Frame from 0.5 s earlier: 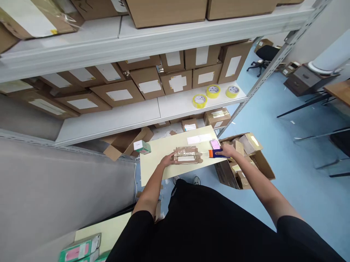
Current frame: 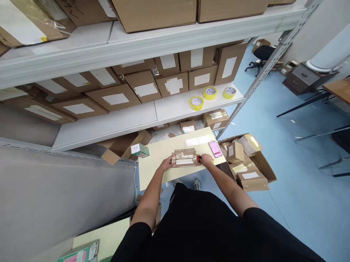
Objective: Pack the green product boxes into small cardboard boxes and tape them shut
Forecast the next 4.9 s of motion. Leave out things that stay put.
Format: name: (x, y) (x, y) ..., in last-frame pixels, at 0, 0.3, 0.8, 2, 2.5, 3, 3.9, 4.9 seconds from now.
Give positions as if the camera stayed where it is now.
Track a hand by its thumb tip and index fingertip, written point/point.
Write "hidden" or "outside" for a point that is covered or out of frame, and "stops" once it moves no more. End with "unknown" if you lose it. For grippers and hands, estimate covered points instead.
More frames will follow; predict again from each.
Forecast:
small cardboard box: (185, 157) (185, 157) (183, 157) (177, 155) (178, 154) (178, 151) (170, 154) (141, 252)

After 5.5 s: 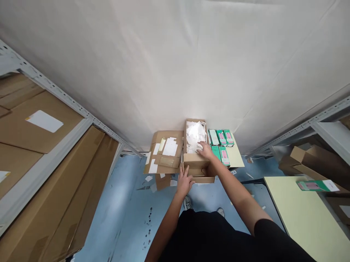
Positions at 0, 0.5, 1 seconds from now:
right hand: (198, 151)/(197, 143) (192, 144)/(191, 143) (195, 139)/(192, 139)

